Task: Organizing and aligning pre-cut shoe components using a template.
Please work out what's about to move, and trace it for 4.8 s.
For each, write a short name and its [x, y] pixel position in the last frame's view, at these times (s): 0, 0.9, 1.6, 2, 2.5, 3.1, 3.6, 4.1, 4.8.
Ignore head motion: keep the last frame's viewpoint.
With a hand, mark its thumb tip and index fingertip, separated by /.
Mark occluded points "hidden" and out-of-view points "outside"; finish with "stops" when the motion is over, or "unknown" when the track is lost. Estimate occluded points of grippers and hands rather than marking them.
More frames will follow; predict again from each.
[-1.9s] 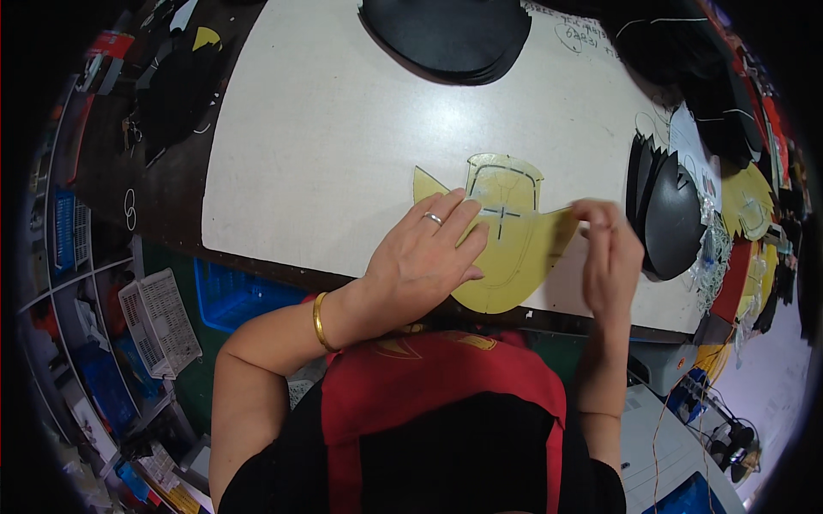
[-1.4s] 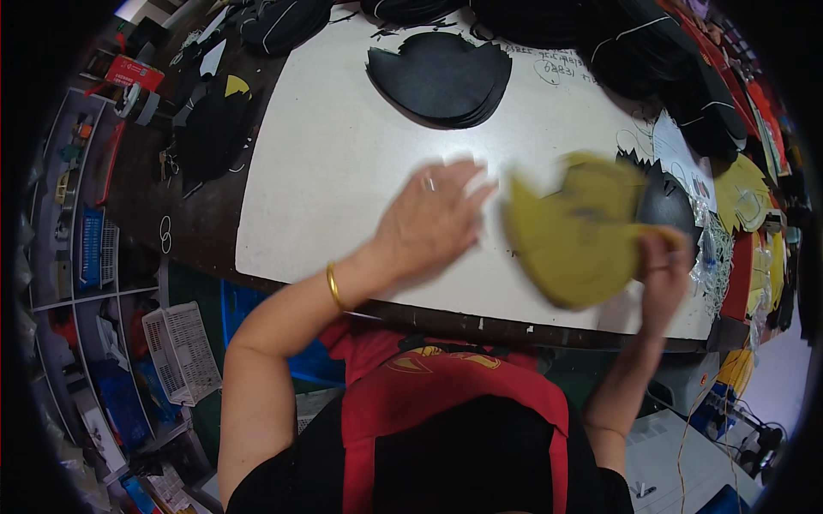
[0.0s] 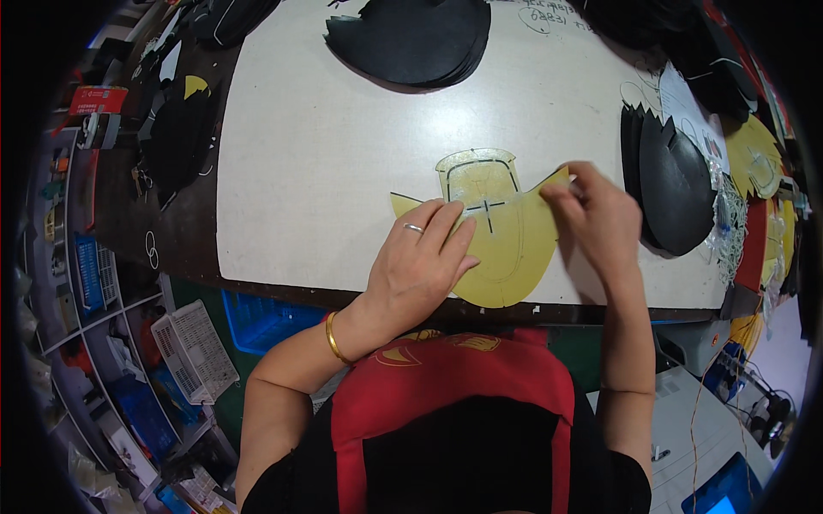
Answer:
yellow shoe template: [490, 231] [490, 232] [497, 228] [697, 192] [489, 220] [484, 222] [489, 222] [496, 224] [485, 221]
thin marking pen: [575, 190] [528, 219] hidden hidden [572, 176] [556, 180] [566, 179] [496, 148] hidden
black leather shoe piece: [411, 35] [411, 35] [411, 35] [408, 40] [480, 215] hidden hidden hidden hidden
left hand: [466, 264]/[470, 221] [477, 272]/[479, 225] [470, 259]/[477, 221] [424, 111]/[441, 97] [462, 265]/[464, 217] [462, 259]/[464, 213] [467, 261]/[465, 220] [476, 262]/[477, 222] [467, 260]/[466, 217]
right hand: [562, 176]/[573, 176] [502, 206]/[510, 208] [570, 207]/[567, 197] [733, 221]/[728, 220] [550, 182]/[555, 180] [539, 183]/[553, 180] [560, 176]/[571, 178] [474, 153]/[485, 154] [505, 204]/[518, 209]

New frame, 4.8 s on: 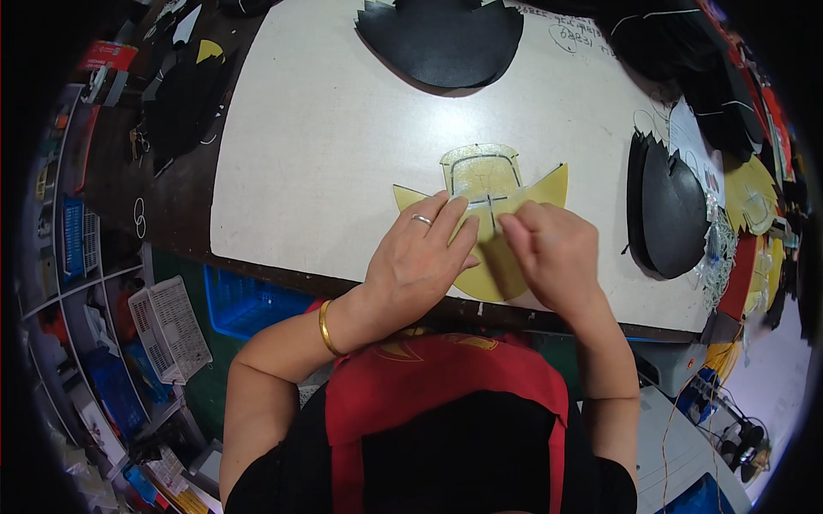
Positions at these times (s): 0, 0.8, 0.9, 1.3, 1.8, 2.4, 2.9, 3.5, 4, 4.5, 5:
yellow shoe template: [490, 225] [686, 223] [686, 216] [500, 237] [495, 232] [501, 235] [498, 235] [502, 230] [691, 226] [508, 233] [491, 240]
thin marking pen: hidden hidden hidden hidden [572, 224] [519, 196] [539, 230] hidden hidden hidden [568, 227]
black leather shoe piece: [441, 39] [442, 33] [467, 139] [496, 228] hidden hidden hidden hidden hidden [677, 216] [677, 216]
black leather shoe piece: hidden hidden [446, 39] [446, 39] [446, 39] [446, 39] [446, 39] [446, 39] [439, 37] [497, 227] hidden
left hand: [468, 261]/[472, 218] [435, 95]/[452, 74] [464, 203]/[480, 194] [469, 278]/[482, 237] [467, 271]/[480, 225] [473, 269]/[481, 228] [474, 270]/[480, 224] [474, 265]/[482, 225] [446, 96]/[457, 80] [471, 281]/[484, 254] [460, 266]/[472, 230]
right hand: [514, 211]/[524, 217] [718, 250]/[720, 247] [725, 261]/[719, 250] [560, 210]/[567, 209] [553, 205]/[564, 208] [516, 181]/[517, 187] [515, 213]/[524, 214] [577, 191]/[578, 187] [724, 252]/[723, 248] [582, 213]/[580, 210] [551, 212]/[560, 215]

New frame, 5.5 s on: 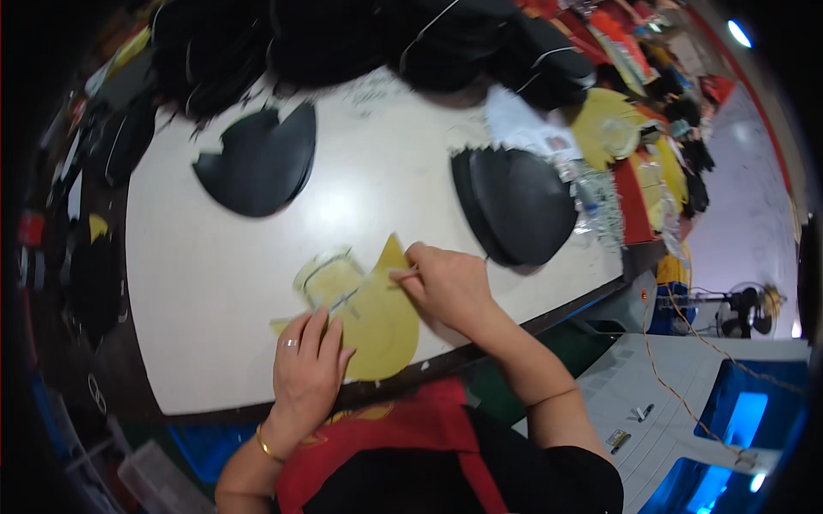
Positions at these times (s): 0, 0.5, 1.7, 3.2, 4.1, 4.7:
thin marking pen: [408, 274] hidden hidden [410, 272] [376, 270] [409, 240]
left hand: [344, 352]/[337, 322] [351, 347]/[343, 315] [348, 342]/[344, 312] [352, 356]/[337, 319] [360, 356]/[342, 318] [359, 355]/[340, 318]
right hand: [398, 265]/[414, 262] [318, 274]/[324, 268] [411, 269]/[418, 256] [391, 268]/[408, 265] [365, 261]/[376, 256] [404, 248]/[406, 250]

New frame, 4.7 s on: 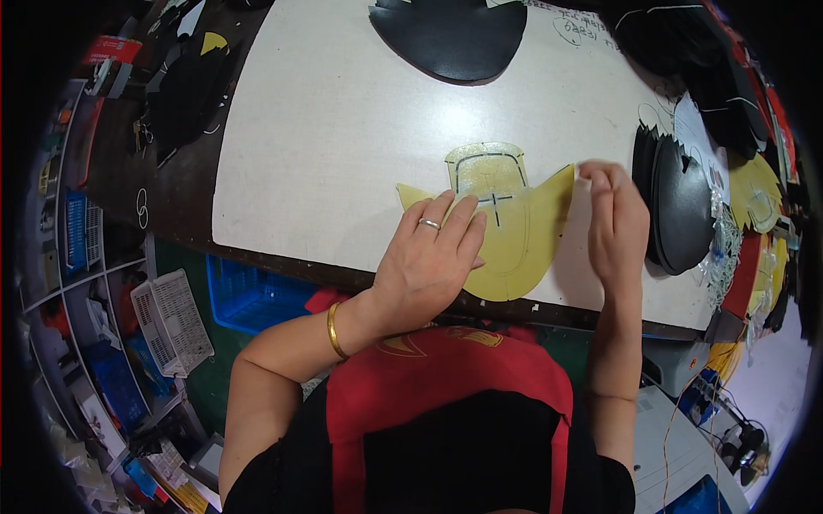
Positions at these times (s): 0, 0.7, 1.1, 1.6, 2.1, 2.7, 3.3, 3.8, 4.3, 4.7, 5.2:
yellow shoe template: [496, 225] [491, 221] [504, 226] [698, 210] [502, 232] [499, 233] [502, 234] [500, 231] [504, 229] [640, 195] [696, 193]
thin marking pen: [584, 179] [545, 213] [557, 210] [570, 206] [582, 203] [575, 205] [524, 195] [540, 231] [597, 189] [597, 198] [597, 207]
black leather shoe piece: [450, 32] [450, 32] [450, 32] [486, 139] hidden hidden hidden hidden hidden hidden hidden
black leather shoe piece: hidden hidden hidden [451, 29] [451, 29] [451, 29] [451, 29] [451, 29] [451, 29] [451, 29] [501, 179]
left hand: [473, 263]/[479, 216] [470, 256]/[475, 211] [462, 234]/[476, 198] [472, 187]/[469, 187] [461, 264]/[474, 221] [469, 268]/[481, 226] [478, 272]/[486, 227] [478, 270]/[484, 225] [476, 268]/[484, 225] [476, 176]/[498, 136] [482, 234]/[475, 233]
right hand: [579, 183]/[573, 187] [555, 196]/[555, 200] [579, 201]/[583, 195] [732, 262]/[725, 254] [558, 205]/[567, 202] [556, 205]/[567, 205] [503, 186]/[503, 189] [520, 210]/[528, 212] [578, 189]/[580, 196] [698, 224]/[692, 216] [724, 260]/[719, 246]

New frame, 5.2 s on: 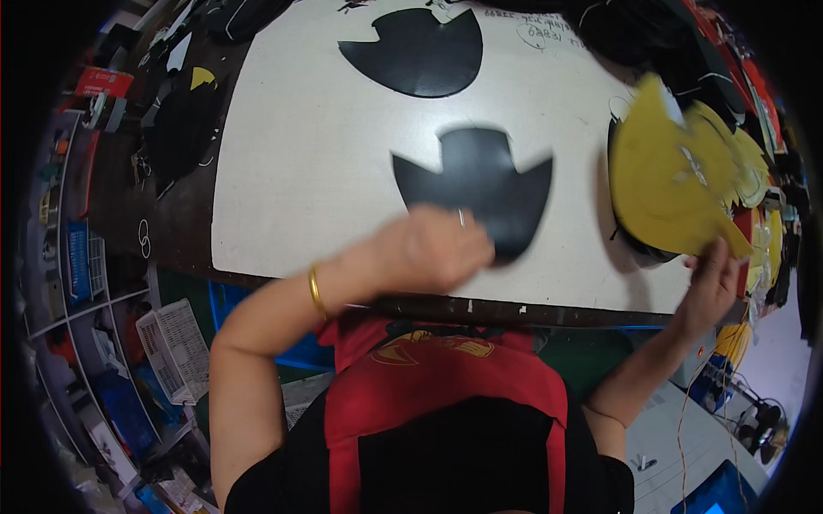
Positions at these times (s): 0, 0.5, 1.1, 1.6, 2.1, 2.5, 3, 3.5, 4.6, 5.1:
yellow shoe template: [676, 177] [493, 233] [488, 235] [493, 232] [497, 234] [499, 234] [498, 231] [682, 201] [504, 237] [501, 237]
thin marking pen: [577, 206] [578, 215] [571, 212] [605, 206] [525, 169] [539, 211] hidden hidden [585, 227] [574, 226]
black leather shoe piece: [475, 190] hidden hidden hidden hidden hidden hidden hidden [671, 192] [671, 192]
left hand: [465, 246]/[458, 245] [462, 260]/[474, 219] [462, 262]/[472, 225] [464, 260]/[476, 227] [468, 260]/[482, 228] [469, 260]/[481, 226] [466, 258]/[480, 225] [428, 102]/[434, 67] [472, 260]/[493, 225] [468, 263]/[488, 229]
right hand: [712, 239]/[706, 226] [553, 215]/[559, 215] [549, 214]/[556, 218] [589, 190]/[588, 194] [529, 166]/[536, 175] [525, 207]/[532, 210] [567, 203]/[567, 196] [717, 228]/[715, 228] [565, 226]/[570, 221] [560, 228]/[568, 225]

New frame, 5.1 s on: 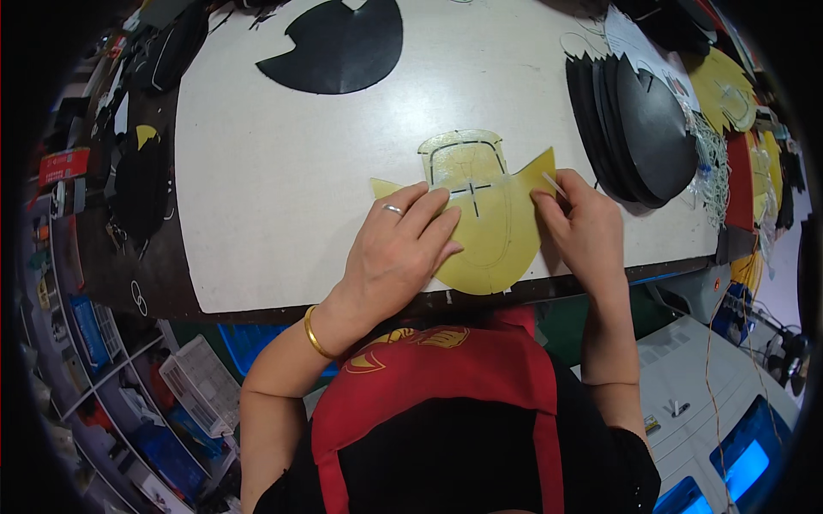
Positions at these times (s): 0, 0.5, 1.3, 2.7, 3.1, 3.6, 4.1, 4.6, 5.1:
yellow shoe template: [476, 213] [484, 215] [485, 213] [576, 143] [650, 118] [462, 206] stops
thin marking pen: [556, 185] [487, 167] [487, 150] hidden hidden [540, 163] [530, 166] [459, 165] [496, 192]
black leather shoe piece: [336, 48] [336, 48] [336, 48] [336, 48] [436, 198] hidden hidden hidden hidden
left hand: [446, 247]/[457, 209] [462, 246]/[464, 210] [461, 242]/[464, 209] [451, 199]/[448, 149] [462, 279]/[463, 265] [441, 255]/[433, 208] [441, 254]/[434, 208] [448, 249]/[445, 211] [448, 252]/[446, 211]
right hand: [539, 190]/[549, 185] [475, 153]/[475, 157] [489, 137]/[487, 141] [626, 159]/[628, 143] [706, 162]/[703, 152] [513, 158]/[522, 151] [507, 159]/[519, 152] [439, 156]/[441, 159] [461, 184]/[478, 185]

